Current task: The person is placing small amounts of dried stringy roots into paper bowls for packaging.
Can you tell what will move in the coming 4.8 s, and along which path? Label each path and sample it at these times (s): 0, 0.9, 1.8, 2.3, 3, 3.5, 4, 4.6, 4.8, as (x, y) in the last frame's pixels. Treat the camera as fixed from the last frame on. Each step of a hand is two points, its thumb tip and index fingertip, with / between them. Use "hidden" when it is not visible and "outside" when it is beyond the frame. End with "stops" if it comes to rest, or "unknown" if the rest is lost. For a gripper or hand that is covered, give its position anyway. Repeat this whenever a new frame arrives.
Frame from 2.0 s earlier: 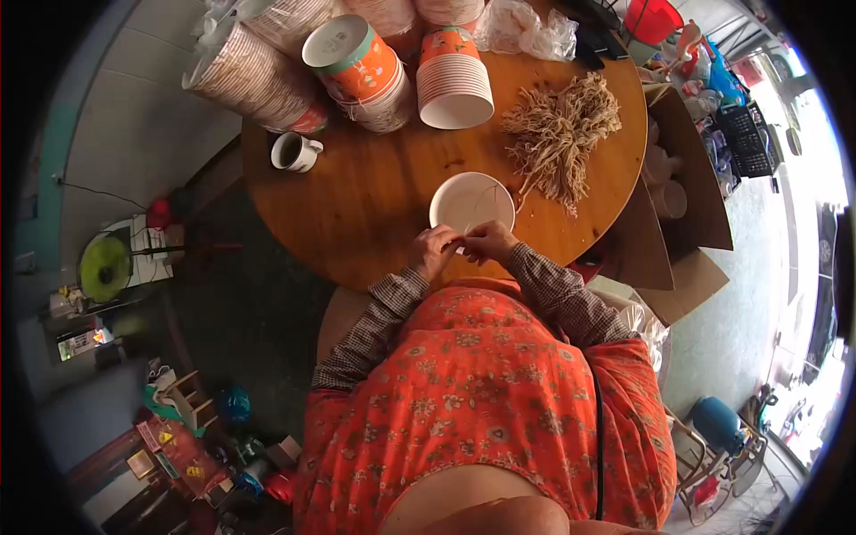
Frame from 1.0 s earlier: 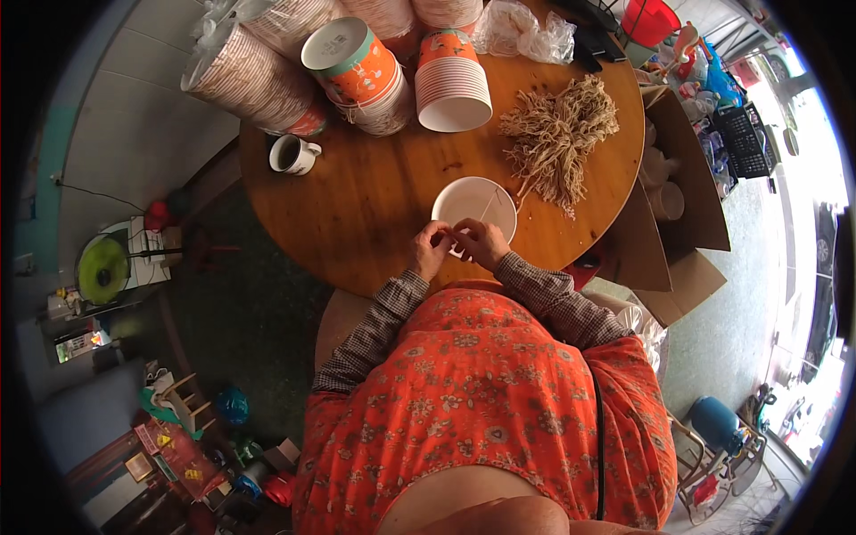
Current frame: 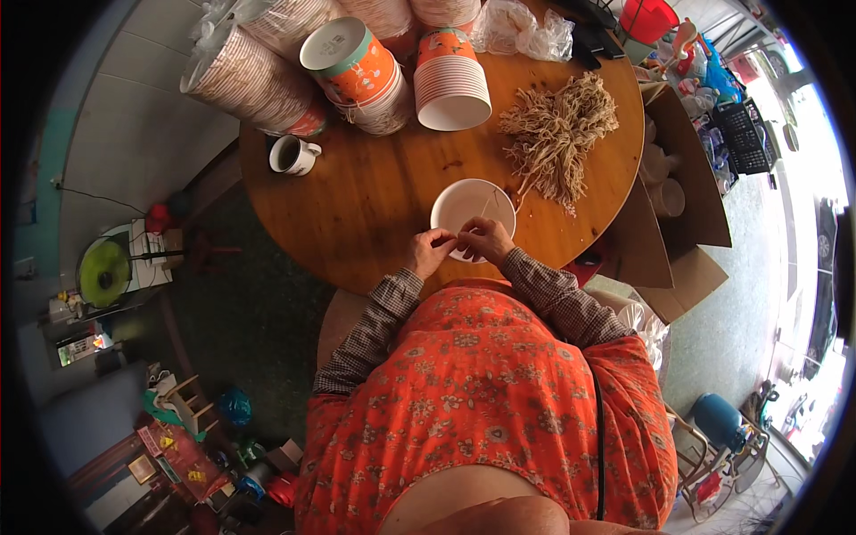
orange paper bucket with white inside: (473, 219) (470, 231) (467, 216) (412, 100) (359, 47) (347, 60) stops
orange paper bucket with white inside: (453, 108) (453, 108) (453, 108) (453, 108) (453, 108) (451, 103) (439, 113) (438, 214) (418, 211)
short tan twine handle: (488, 206) (469, 228) (501, 194) hidden hidden hidden hidden hidden hidden
left hand: (456, 241)/(451, 237) (461, 242)/(458, 241) (457, 257)/(454, 255) (368, 121)/(369, 120) (334, 51)/(302, 45) (350, 68)/(343, 52) (163, 217)/(215, 11) (229, 354)/(215, 196) (288, 389)/(367, 195)
right hand: (462, 234)/(463, 235) (461, 240)/(464, 229) (511, 249)/(511, 242) (474, 182)/(462, 157) (520, 200)/(518, 188) (466, 104)/(464, 94) (461, 105)/(450, 89) (487, 202)/(487, 199) (519, 177)/(520, 174)

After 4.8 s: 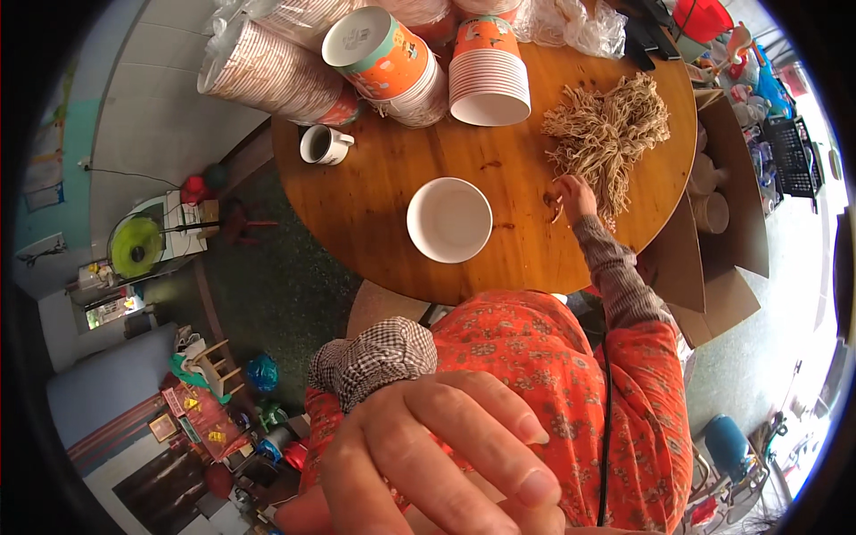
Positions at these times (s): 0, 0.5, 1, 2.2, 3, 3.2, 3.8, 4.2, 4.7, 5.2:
orange paper bucket with white inside: (449, 219) (449, 219) (449, 219) (449, 219) (452, 232) (472, 229) (458, 228) (456, 229) (447, 219) (462, 217)
short tan twine handle: hidden hidden (535, 211) (480, 285) (499, 281) (471, 285) (482, 252) (481, 251) (482, 246) (497, 234)
left hand: (287, 534)/outside (392, 282)/(461, 236) (473, 247)/(473, 260) (474, 282)/(470, 280) (450, 244)/(446, 238) (453, 243)/(450, 232) (459, 260)/(458, 248) (460, 263)/(460, 250) (472, 255)/(475, 242) (487, 233)/(488, 223)
right hand: (560, 184)/(561, 180) (553, 189)/(553, 181) (479, 261)/(479, 246) (488, 287)/(494, 279) (509, 277)/(511, 274) (478, 292)/(479, 283) (494, 253)/(500, 247) (493, 254)/(499, 246) (489, 240)/(492, 233) (502, 229)/(510, 231)

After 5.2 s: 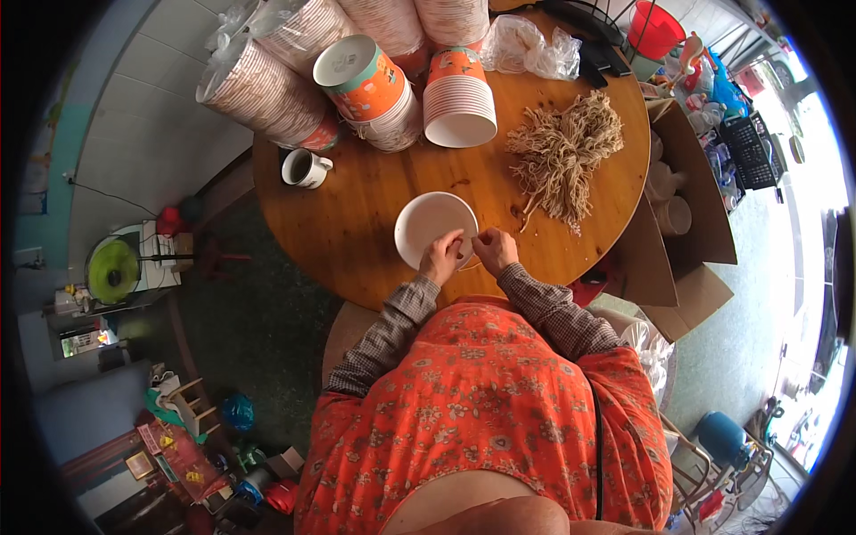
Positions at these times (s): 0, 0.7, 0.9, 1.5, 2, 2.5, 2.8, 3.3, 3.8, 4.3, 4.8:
short tan twine handle: (469, 243) (473, 257) (475, 261) (479, 258) (478, 258) (479, 255) (481, 245) (482, 242) stops
left hand: (460, 243)/(461, 234) (451, 235)/(456, 237) (463, 233)/(469, 234) (471, 239)/(472, 235) (472, 241)/(471, 237) (475, 244)/(474, 236) (466, 232)/(469, 235) (481, 247)/(484, 250) (475, 240)/(478, 242) stops
right hand: (474, 238)/(481, 241) (481, 258)/(483, 253) (484, 252)/(486, 237) (482, 234)/(486, 233) (484, 231)/(486, 235) (483, 234)/(485, 233) (491, 234)/(490, 224) (486, 229)/(483, 219) (488, 236)/(488, 234) (484, 240)/(484, 237) (481, 237)/(483, 232)

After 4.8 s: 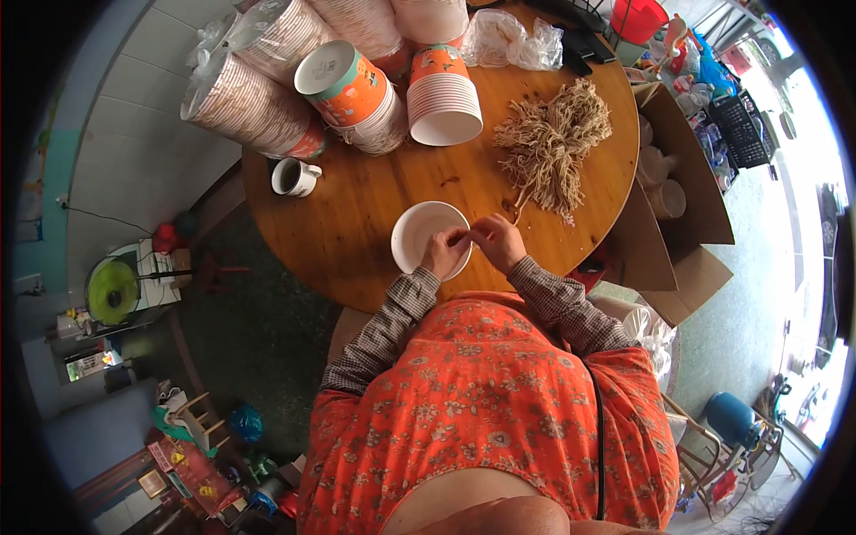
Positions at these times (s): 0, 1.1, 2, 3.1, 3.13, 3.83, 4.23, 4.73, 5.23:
orange paper bucket with white inside: (431, 241) (432, 241) (432, 241) (429, 239) (429, 239) (448, 256) (471, 234) (508, 255) (512, 253)
short tan twine handle: (471, 234) (472, 241) (470, 235) (482, 235) (482, 236) (477, 214) (503, 227) (496, 233) (504, 240)
left hand: (470, 237)/(467, 234) (468, 242)/(466, 238) (464, 234)/(469, 235) (479, 244)/(474, 238) (479, 244)/(475, 239) (451, 214)/(444, 215) (435, 223)/(432, 220) (487, 247)/(493, 246) (476, 243)/(478, 244)
right hand: (474, 234)/(475, 229) (475, 240)/(480, 238) (476, 235)/(476, 230) (490, 234)/(488, 226) (493, 231)/(490, 222) (529, 211)/(521, 208) (514, 234)/(510, 229) (508, 221)/(506, 215) (522, 211)/(519, 208)

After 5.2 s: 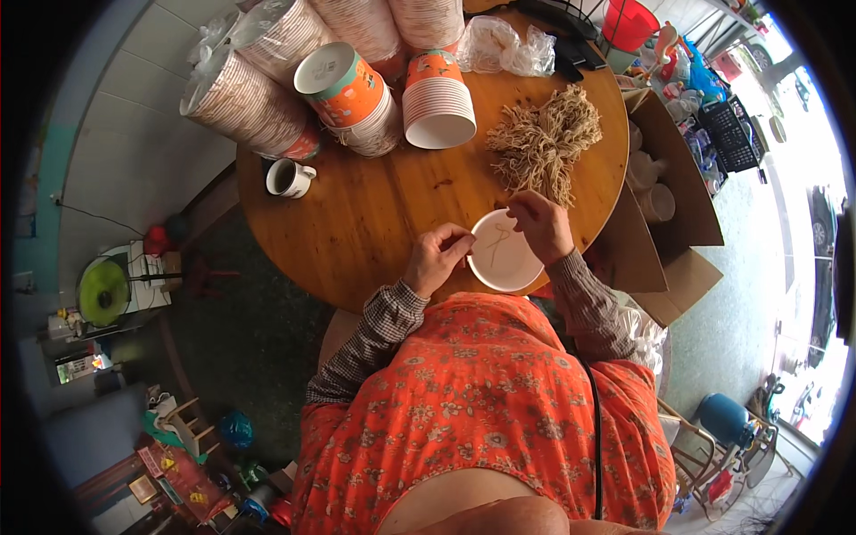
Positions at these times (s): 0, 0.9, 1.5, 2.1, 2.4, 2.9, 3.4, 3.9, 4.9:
orange paper bucket with white inside: (506, 250) (445, 243) (438, 243) (443, 240) (437, 226) (454, 238) (449, 238) (440, 238) (421, 253)
short tan twine handle: (498, 238) (433, 238) (436, 247) (453, 219) (491, 192) (463, 224) (462, 227) (460, 237) (426, 252)
left hand: (471, 240)/(472, 242) (417, 253)/(421, 247) (431, 248)/(432, 248) (469, 259)/(461, 242) (463, 258)/(461, 245) (444, 244)/(444, 227) (447, 249)/(447, 228) (457, 253)/(453, 237) (439, 261)/(437, 258)
right hand: (515, 210)/(513, 207) (453, 233)/(454, 230) (447, 251)/(446, 243) (495, 199)/(496, 195) (537, 180)/(538, 177) (472, 234)/(475, 227) (471, 238)/(472, 231) (469, 245)/(470, 236) (467, 258)/(463, 245)

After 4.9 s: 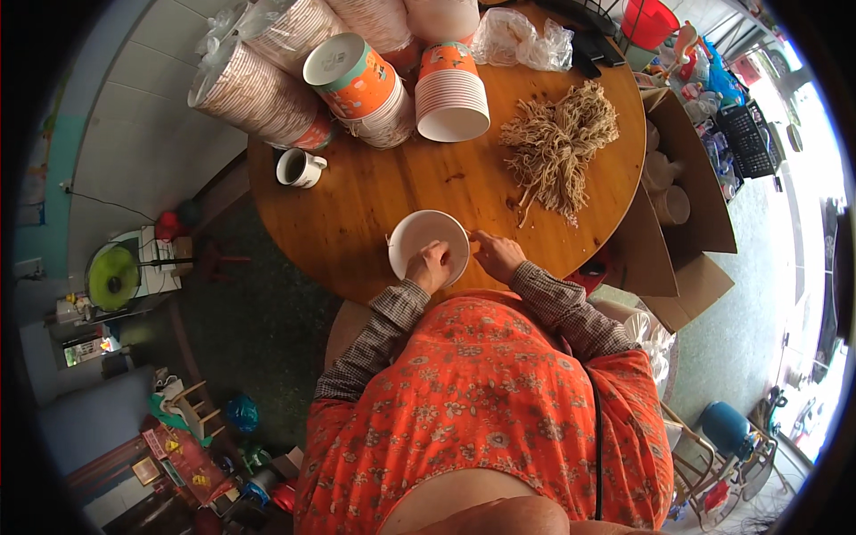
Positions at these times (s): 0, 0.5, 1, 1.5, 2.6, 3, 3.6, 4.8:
short tan twine handle: (435, 247) (452, 255) (452, 258) (464, 245) (443, 241) (452, 247) stops
left hand: (447, 257)/(445, 254) (451, 255)/(451, 246) (460, 262)/(463, 259) (455, 252)/(458, 253) (468, 266)/(470, 264) (458, 256)/(463, 255) (465, 263)/(464, 261) (475, 265)/(478, 262)
right hand: (476, 255)/(473, 242) (459, 259)/(457, 255) (466, 263)/(456, 255) (481, 266)/(475, 259) (478, 262)/(468, 256) (473, 253)/(473, 246) (477, 248)/(478, 245) (478, 263)/(478, 257)

